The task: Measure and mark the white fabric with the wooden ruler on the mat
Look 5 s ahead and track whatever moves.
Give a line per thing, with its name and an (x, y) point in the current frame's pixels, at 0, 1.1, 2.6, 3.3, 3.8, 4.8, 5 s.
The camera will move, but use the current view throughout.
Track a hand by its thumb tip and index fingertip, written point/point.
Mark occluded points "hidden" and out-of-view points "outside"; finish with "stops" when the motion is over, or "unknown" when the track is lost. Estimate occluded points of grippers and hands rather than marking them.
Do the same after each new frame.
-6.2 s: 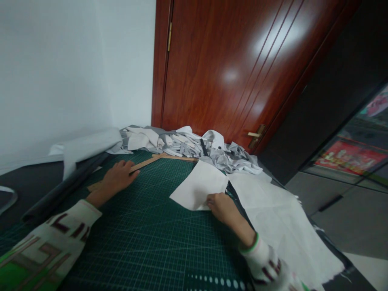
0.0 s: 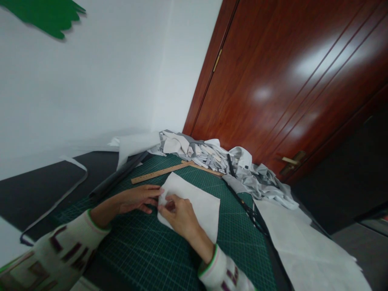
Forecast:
left hand: (166, 192)/(166, 192) (168, 213)/(169, 204) (168, 214)/(169, 205) (167, 214)/(167, 206) (167, 214)/(168, 205) (169, 217)/(166, 210) (166, 208)/(166, 210)
right hand: (159, 208)/(163, 200) (159, 201)/(163, 208) stops

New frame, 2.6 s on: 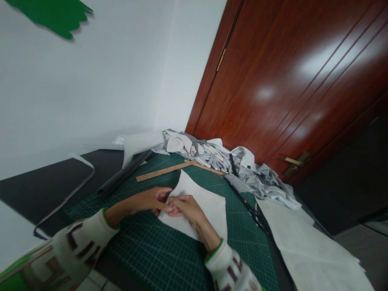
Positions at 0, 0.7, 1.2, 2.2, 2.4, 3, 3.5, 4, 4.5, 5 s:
left hand: (173, 211)/(174, 202) (172, 211)/(172, 203) (172, 210)/(172, 203) (174, 213)/(171, 207) (172, 205)/(171, 207) (173, 198)/(172, 199) (171, 199)/(172, 200) (171, 203)/(173, 204) (173, 196)/(170, 197) (174, 197)/(171, 197)

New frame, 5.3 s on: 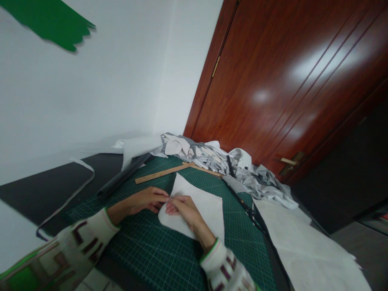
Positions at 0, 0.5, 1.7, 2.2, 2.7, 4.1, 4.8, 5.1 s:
rectangular white fabric piece: (194, 208) (195, 208) (197, 209) (197, 209) (197, 210) (206, 224) stops
left hand: (172, 199)/(170, 201) (173, 200)/(171, 203) (173, 206)/(173, 209) (173, 205)/(173, 210) (172, 202)/(170, 210) (189, 235)/(184, 239) (183, 237)/(181, 240) (184, 236)/(182, 239)
right hand: (166, 198)/(166, 208) (166, 201)/(168, 203) (170, 201)/(168, 202) (171, 202)/(170, 204) (173, 201)/(173, 203) (184, 242)/(184, 244) (184, 245)/(184, 248) (187, 244)/(187, 246)

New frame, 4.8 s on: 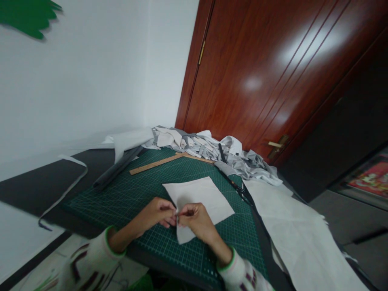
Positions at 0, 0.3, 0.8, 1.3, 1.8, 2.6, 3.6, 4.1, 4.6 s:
rectangular white fabric piece: (197, 203) (197, 202) (198, 203) (198, 203) (198, 203) (183, 212) (184, 215) (184, 211) (196, 209)
left hand: (177, 214)/(176, 217) (178, 213)/(177, 216) (179, 216)/(178, 220) (180, 219)/(177, 223) (178, 219)/(177, 222) (170, 196)/(167, 197) (171, 198)/(169, 199) unknown
right hand: (179, 220)/(179, 222) (181, 220)/(181, 221) (179, 222)/(180, 221) (180, 223)/(181, 222) (182, 221)/(182, 221) (213, 212)/(216, 204) (219, 215)/(220, 210) (219, 214)/(219, 208) (232, 216)/(226, 205)

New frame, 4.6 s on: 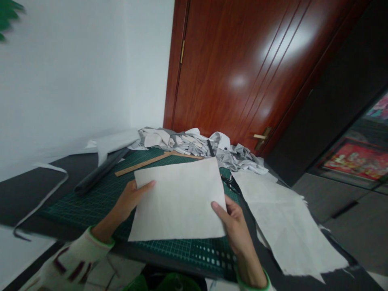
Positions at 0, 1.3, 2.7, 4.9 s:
rectangular white fabric piece: (180, 201) (207, 229) (214, 249) (260, 185)
left hand: (159, 182)/(157, 183) (198, 217)/(221, 198) (214, 239)/(240, 224) (168, 202)/(174, 188)
right hand: (212, 203)/(209, 194) (229, 194)/(226, 191) (230, 239)/(232, 245) (271, 180)/(270, 182)

